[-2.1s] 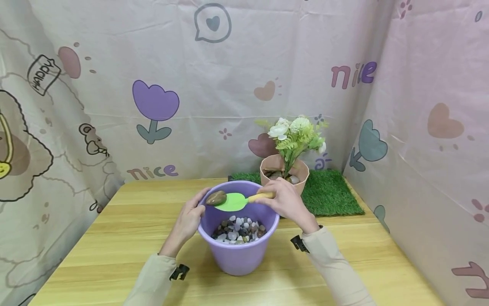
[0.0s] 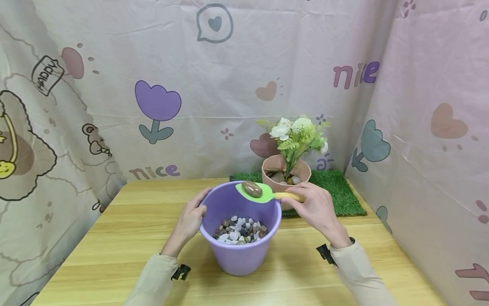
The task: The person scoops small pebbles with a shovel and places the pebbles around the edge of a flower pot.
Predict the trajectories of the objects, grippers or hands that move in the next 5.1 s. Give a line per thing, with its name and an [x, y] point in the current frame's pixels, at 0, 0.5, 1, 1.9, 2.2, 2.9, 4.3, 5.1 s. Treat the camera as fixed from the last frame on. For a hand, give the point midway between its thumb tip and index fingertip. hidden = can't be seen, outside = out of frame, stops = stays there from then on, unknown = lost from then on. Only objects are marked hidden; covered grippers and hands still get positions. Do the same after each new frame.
green trowel with yellow handle: [270, 196] [293, 185] [304, 181] [304, 178] [303, 179] [292, 187] [267, 222] [264, 221]
large oval brown stone: [252, 189] [276, 178] [290, 172] hidden hidden hidden hidden hidden
right hand: [280, 198] [300, 190] [312, 186] [310, 184] [310, 184] [289, 190] [263, 210] [258, 208]

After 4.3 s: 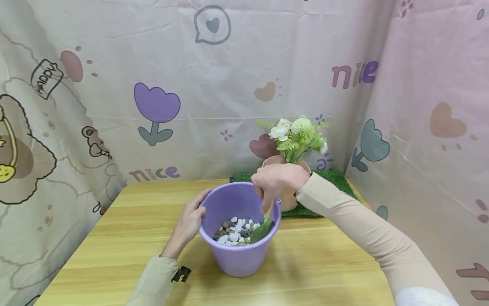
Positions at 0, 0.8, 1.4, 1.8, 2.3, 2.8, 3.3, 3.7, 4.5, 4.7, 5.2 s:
green trowel with yellow handle: [267, 223] [264, 222] [262, 216] [265, 223] [249, 227] [249, 205] [257, 209] [259, 214] [259, 209] [262, 215] [257, 210]
right hand: [263, 211] [257, 209] [257, 205] [259, 211] [253, 215] [255, 196] [262, 198] [262, 201] [257, 201] [255, 203] [249, 202]

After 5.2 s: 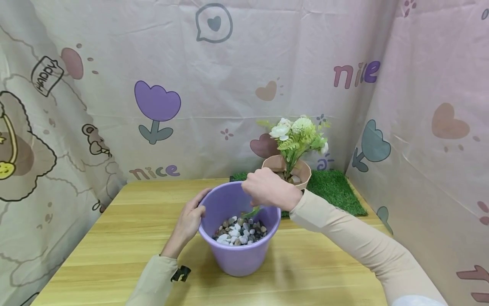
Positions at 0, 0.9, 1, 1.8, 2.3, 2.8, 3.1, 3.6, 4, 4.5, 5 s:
green trowel with yellow handle: [257, 210] [252, 215] [253, 216] [255, 216] [254, 214] [253, 208] [252, 208] [251, 205] stops
round gray-green pebble: hidden hidden hidden [244, 217] [243, 214] [242, 208] [238, 208] [231, 202] [231, 200] [228, 196] [227, 192]
small reddish-brown pebble: hidden hidden hidden [238, 218] [237, 216] [235, 211] [231, 210] [224, 206] [223, 204] [221, 201] [221, 197]
right hand: [249, 202] [251, 211] [251, 212] [257, 211] [254, 210] [251, 205] [254, 207] [253, 206] [253, 205] stops

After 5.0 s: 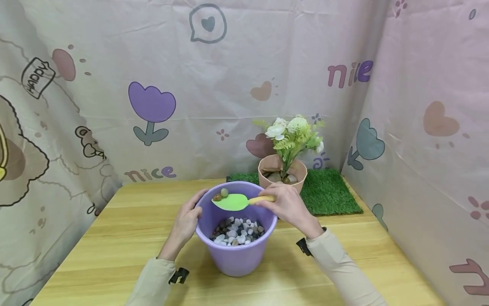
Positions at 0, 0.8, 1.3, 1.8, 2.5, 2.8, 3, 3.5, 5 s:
green trowel with yellow handle: [247, 201] [248, 200] [256, 201] [266, 202] [300, 181] [305, 179] [306, 179] [306, 178] [291, 183]
round gray-green pebble: [224, 193] [229, 198] [238, 199] [249, 200] [285, 176] [291, 173] [293, 174] hidden hidden
small reddish-brown pebble: [218, 197] [219, 195] [231, 195] [240, 196] [278, 171] [285, 169] [288, 170] hidden hidden
right hand: [253, 202] [256, 200] [263, 205] [276, 206] [311, 184] [314, 182] [314, 182] [314, 181] [299, 186]

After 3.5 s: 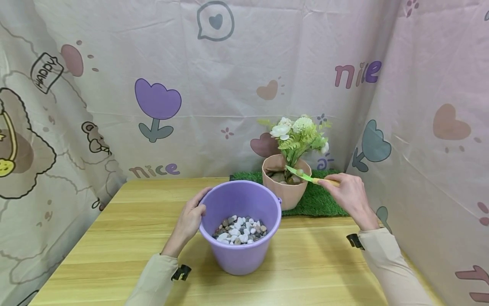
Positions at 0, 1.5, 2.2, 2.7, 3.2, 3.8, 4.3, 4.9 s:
green trowel with yellow handle: [310, 178] [295, 184] [269, 196] [248, 211] [245, 217] [245, 221] [245, 217] [245, 213]
right hand: [318, 182] [303, 187] [276, 198] [252, 213] [246, 217] [245, 221] [245, 218] [245, 215]

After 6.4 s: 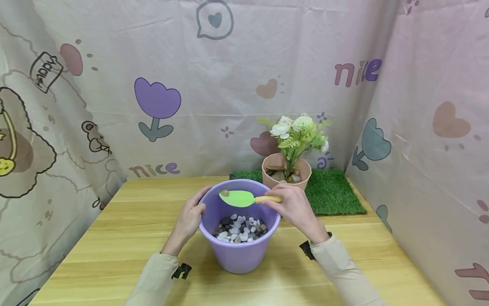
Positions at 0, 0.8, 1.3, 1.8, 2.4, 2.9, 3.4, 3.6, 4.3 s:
green trowel with yellow handle: [252, 200] [254, 198] [254, 195] [266, 198] [297, 186] [305, 180] [308, 179] [310, 177] [311, 174]
small tan pebble: [225, 193] [226, 190] [228, 189] [245, 194] [275, 182] [287, 174] [290, 173] [293, 170] hidden
right hand: [259, 201] [260, 199] [262, 196] [272, 200] [307, 189] [314, 183] [316, 181] [317, 178] [318, 174]

